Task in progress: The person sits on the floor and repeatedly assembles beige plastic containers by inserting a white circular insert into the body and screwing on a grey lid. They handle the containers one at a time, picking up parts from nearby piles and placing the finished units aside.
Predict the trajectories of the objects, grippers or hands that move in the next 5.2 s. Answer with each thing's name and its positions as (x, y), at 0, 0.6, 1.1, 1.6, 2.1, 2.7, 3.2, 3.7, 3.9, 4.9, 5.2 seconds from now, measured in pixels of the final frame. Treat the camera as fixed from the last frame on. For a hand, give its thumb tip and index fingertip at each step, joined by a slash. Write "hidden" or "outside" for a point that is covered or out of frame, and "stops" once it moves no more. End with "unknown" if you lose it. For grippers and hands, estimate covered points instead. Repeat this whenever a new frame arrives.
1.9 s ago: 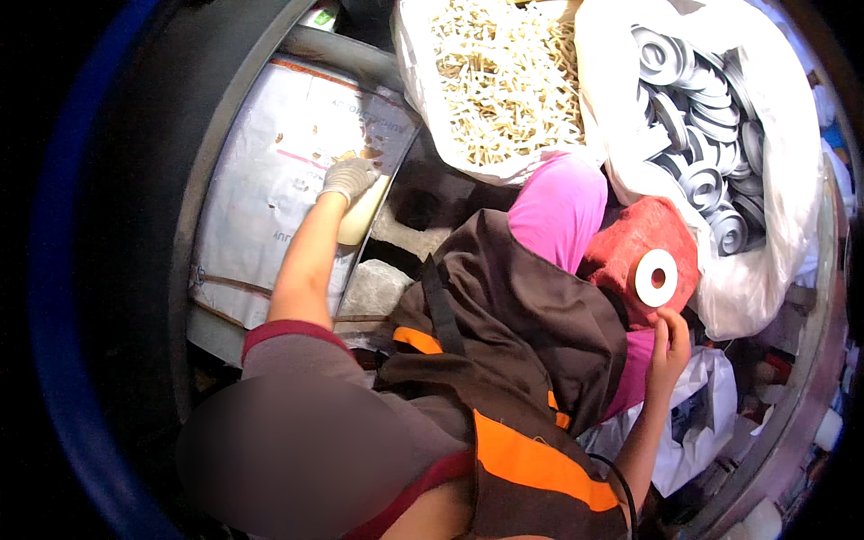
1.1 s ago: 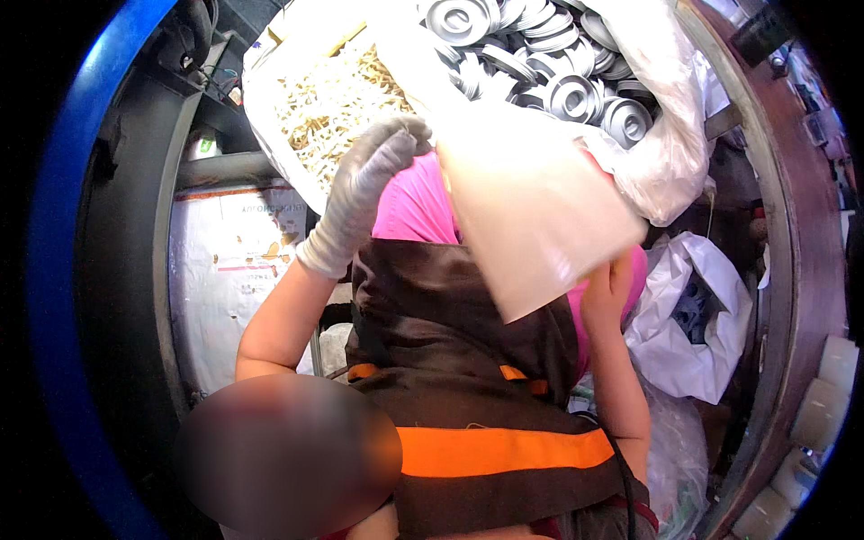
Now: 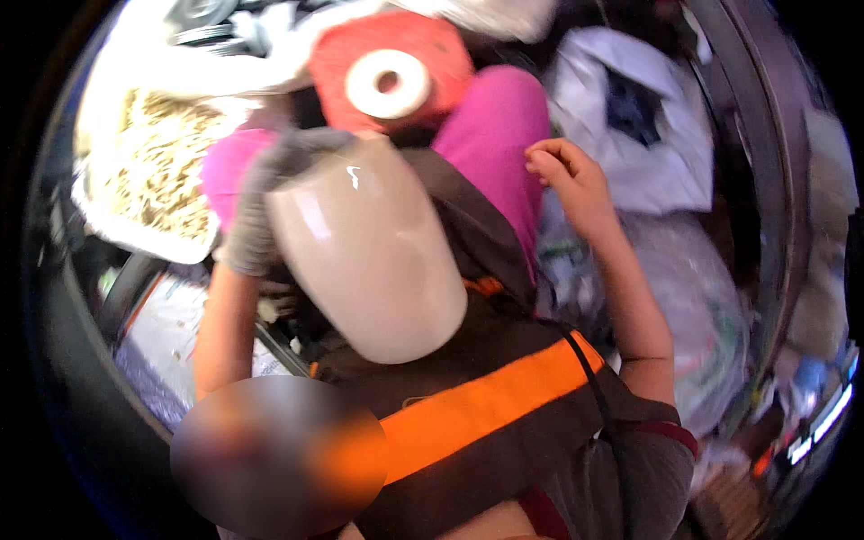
beige plastic jug body: (367, 251) (409, 260) (414, 270) (412, 272) (414, 293) (418, 306) (472, 127) (398, 82) (399, 89) (403, 96) (398, 88)
blue-grey jug top with spout and handle: hidden hidden (432, 140) (429, 146) (416, 179) (434, 198) (590, 20) (380, 9) (448, 35) (481, 58) (409, 25)
white ring-shaped disc: (387, 84) (387, 84) (387, 84) (387, 84) (387, 84) (387, 84) (340, 27) outside outside outside outside
left hand: (291, 134)/(345, 141) (386, 163)/(421, 157) (362, 127)/(409, 126) (326, 117)/(413, 124) (395, 201)/(424, 159) (417, 219)/(445, 155) (407, 91)/(404, 57) outside (428, 4)/outside outside unknown
right hand: (539, 153)/(532, 157) (592, 275)/(595, 266) (522, 133)/(499, 117) (499, 138)/(485, 130) (487, 169)/(483, 160) (510, 175)/(531, 219) (701, 80)/(670, 125) (434, 34)/(441, 30) (430, 44)/(440, 14) (463, 94)/(480, 75) (469, 95)/(485, 86)

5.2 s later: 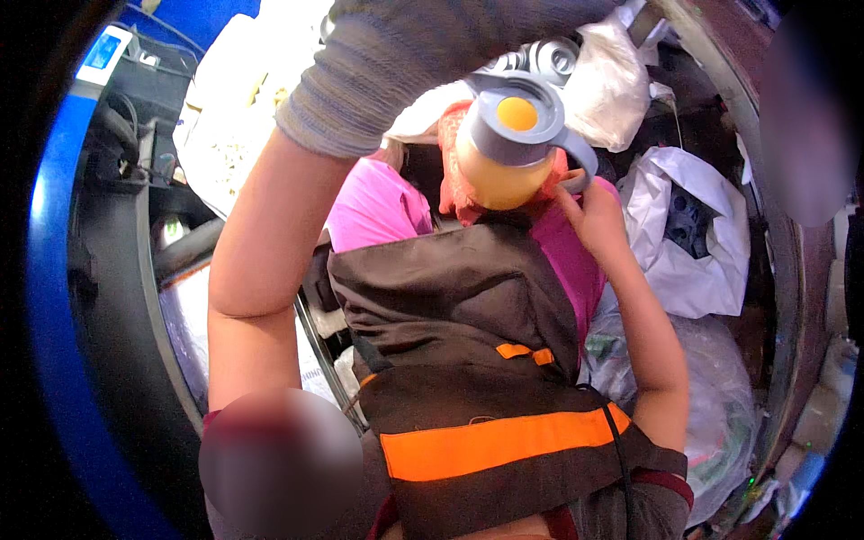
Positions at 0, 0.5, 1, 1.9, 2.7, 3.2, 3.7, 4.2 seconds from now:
beige plastic jug body: (502, 170) (516, 155) (530, 223) (421, 79) (449, 97) (481, 160) (513, 209) (502, 236)
blue-grey jug top with spout and handle: (520, 119) (546, 77) (500, 135) (341, 113) (359, 118) (385, 153) (389, 164) (393, 163)
white ring-shaped disc: (513, 66) (445, 28) (451, 142) stops
round grey screw-on lid: hidden hidden hidden hidden (601, 121) (578, 161) (608, 232) hidden
left hand: (596, 29)/outside (466, 9)/(464, 11) (466, 79)/(479, 98) (321, 96)/(339, 89) (342, 97)/(361, 87) (371, 121)/(397, 119) (407, 176)/(410, 160) (382, 171)/(407, 136)
right hand: (557, 189)/(570, 183) (585, 170)/(585, 173) (593, 173)/(596, 184) (508, 64)/(515, 52) (598, 129)/(600, 101) (563, 188)/(588, 121) (579, 182)/(555, 184) (590, 204)/(570, 206)

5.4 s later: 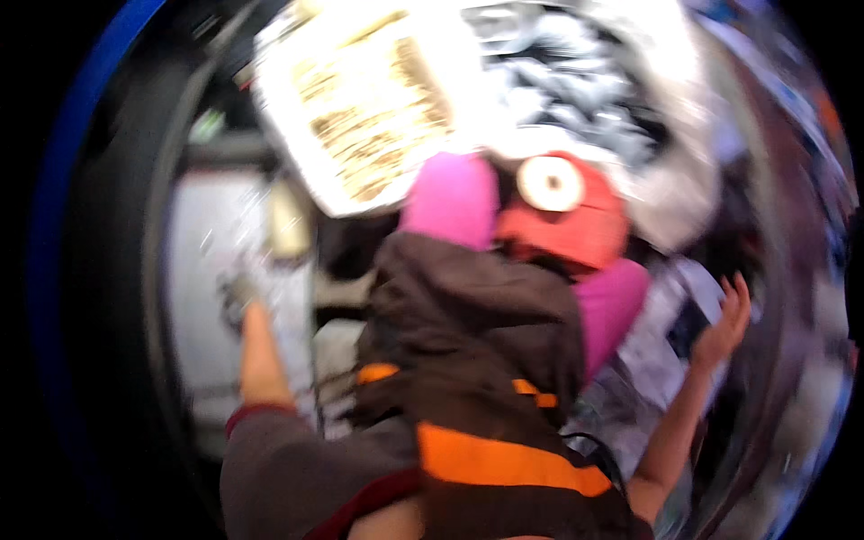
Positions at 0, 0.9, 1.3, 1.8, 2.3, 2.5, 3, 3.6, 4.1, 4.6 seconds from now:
beige plastic jug body: (288, 219) (420, 213) (551, 295) (526, 372) (517, 346) (521, 333) (524, 339) (520, 349) (513, 350) (512, 350)
blue-grey jug top with spout and handle: hidden hidden hidden hidden hidden hidden hidden (679, 346) (566, 257) (562, 264)
small beige plastic sprue: hidden hidden (565, 280) (550, 269) (554, 242) hidden hidden hidden hidden hidden
left hand: (271, 267)/(251, 262) (406, 220)/(407, 208) (553, 309)/(581, 264) (545, 329)/(539, 325) (536, 287)/(537, 281) (565, 248)/(569, 268) (555, 270)/(570, 275) (574, 279)/(587, 279) (524, 213)/(552, 237) (520, 210)/(560, 255)
right hand: (738, 299)/(743, 282) (546, 313)/(593, 204) (552, 365)/(611, 273) (558, 374)/(575, 332) (628, 308)/(625, 298) (608, 389)/(604, 400) (591, 422)/(573, 415) (687, 391)/(704, 376) (632, 299)/(618, 277) (621, 301)/(614, 275)

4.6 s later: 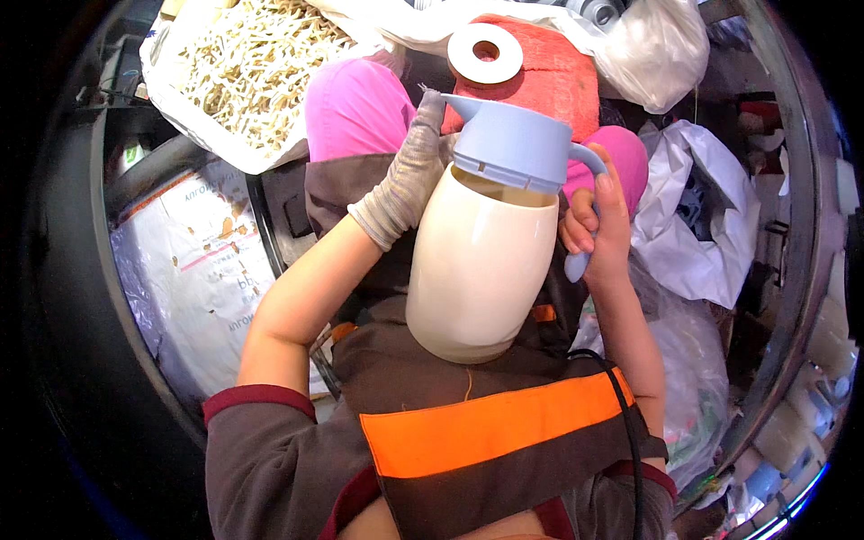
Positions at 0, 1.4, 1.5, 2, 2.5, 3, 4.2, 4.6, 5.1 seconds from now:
white ring-shaped disc: (485, 53) outside outside (629, 15) (652, 41) outside (499, 56) stops
beige plastic jug body: (479, 266) (588, 97) (566, 89) (547, 95) (544, 103) (569, 126) (329, 53) (361, 30) (369, 45)
blue-grey jug top with spout and handle: (513, 144) (630, 40) (590, 33) (584, 71) (595, 100) (629, 45) (222, 48) (245, 29) (248, 81)
round grey screw-on lid: hidden hidden hidden hidden hidden hidden outside (507, 58) (514, 34)
left hand: (428, 91)/(506, 133) outside outside (629, 52)/outside (650, 76)/(676, 18) outside (214, 98)/(246, 78) (228, 75)/(273, 55) (232, 90)/(270, 69)
right hand: (605, 177)/(587, 145) (680, 119)/(650, 121) (634, 106)/(620, 85) (590, 116)/(601, 111) (588, 120)/(603, 113) (677, 121)/(662, 127) outside (528, 58)/(534, 29) (517, 35)/(523, 25)

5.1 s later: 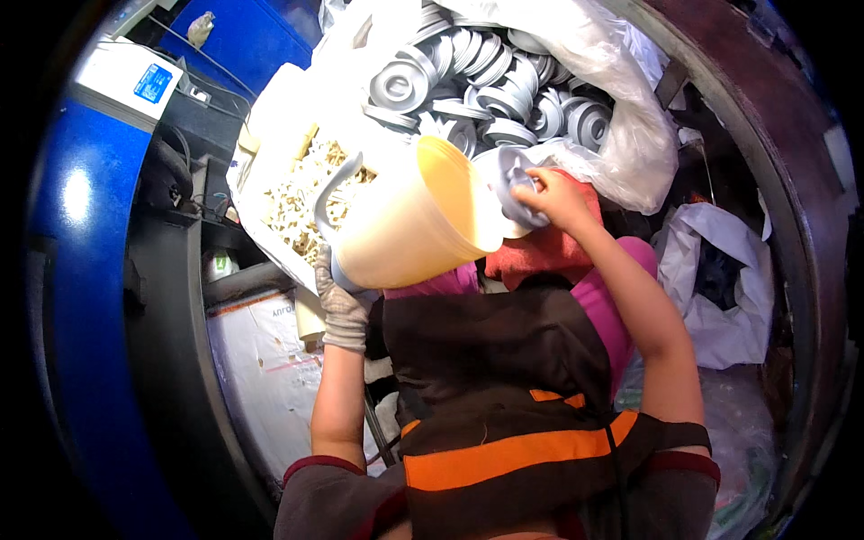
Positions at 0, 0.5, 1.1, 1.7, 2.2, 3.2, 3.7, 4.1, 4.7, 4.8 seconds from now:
beige plastic jug body: (416, 216) (439, 264) (472, 297) (814, 172) hidden hidden hidden hidden hidden hidden
blue-grey jug top with spout and handle: (332, 243) (356, 266) (369, 294) hidden hidden hidden hidden hidden hidden hidden
round grey screw-on lid: (520, 188) (524, 254) (563, 288) hidden hidden hidden hidden hidden hidden hidden
beige plastic jug body: (309, 316) (309, 316) (309, 316) (309, 316) (309, 316) (269, 334) (395, 246) (500, 310) (509, 375) (516, 369)
small beige plastic sprue: hidden hidden hidden hidden hidden (262, 284) (414, 209) (501, 267) hidden hidden
left hand: (322, 249)/(347, 233) (341, 260)/(368, 246) (358, 299)/(379, 273) (336, 242)/(346, 231) (320, 324)/(324, 323) (268, 355)/(271, 346) (350, 257)/(368, 239) (438, 258)/(450, 242) (311, 263)/(332, 256) (287, 232)/(297, 221)
right hand: (520, 191)/(527, 174) (530, 287)/(534, 215) (550, 242)/(533, 259) unknown

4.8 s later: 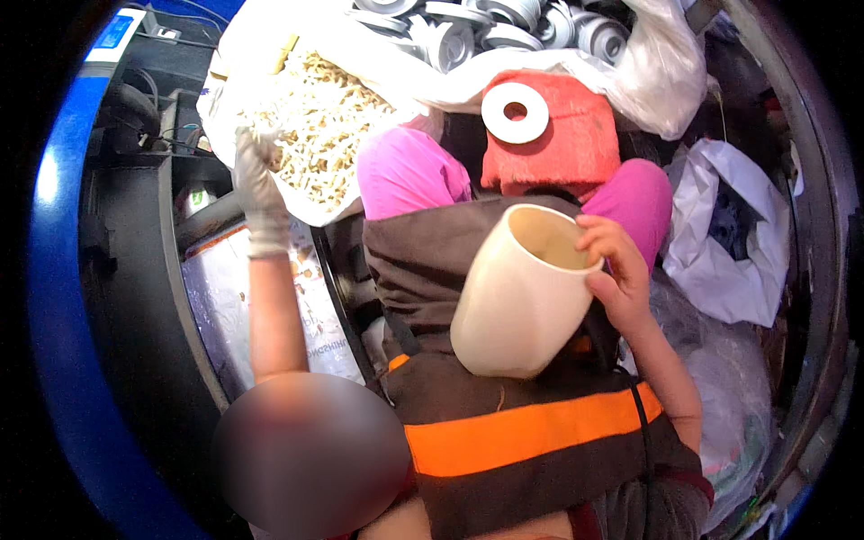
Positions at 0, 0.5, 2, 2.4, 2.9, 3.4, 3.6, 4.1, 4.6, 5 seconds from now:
white ring-shaped disc: (514, 112) (514, 112) (514, 112) (514, 112) (514, 112) (514, 112) (514, 112) (557, 95) (622, 73) (616, 19)
beige plastic jug body: (524, 292) (539, 299) (498, 296) (489, 294) (492, 311) (505, 333) (517, 328) (602, 154) (575, 160) (590, 156)
blue-grey jug top with spout and handle: hidden hidden (544, 165) (502, 177) (500, 208) (529, 236) (558, 235) (709, 115) (639, 136) (574, 89)
left hand: (255, 136)/(268, 124) (483, 164)/(521, 202) (459, 146)/(518, 168) (426, 155)/(497, 164) (469, 222)/(500, 200) (514, 284)/(541, 215) (535, 266)/(567, 209) (532, 112)/(525, 79) (630, 90)/(641, 22) (636, 45)/outside
right hand: (572, 277)/(584, 257) (651, 315)/(653, 327) (639, 177)/(618, 157) (580, 174)/(559, 166) (565, 202)/(553, 187) (601, 235)/(595, 264) (632, 237)/(644, 279) (760, 189)/(737, 220) (631, 138)/(628, 120) (622, 155)/(638, 152)

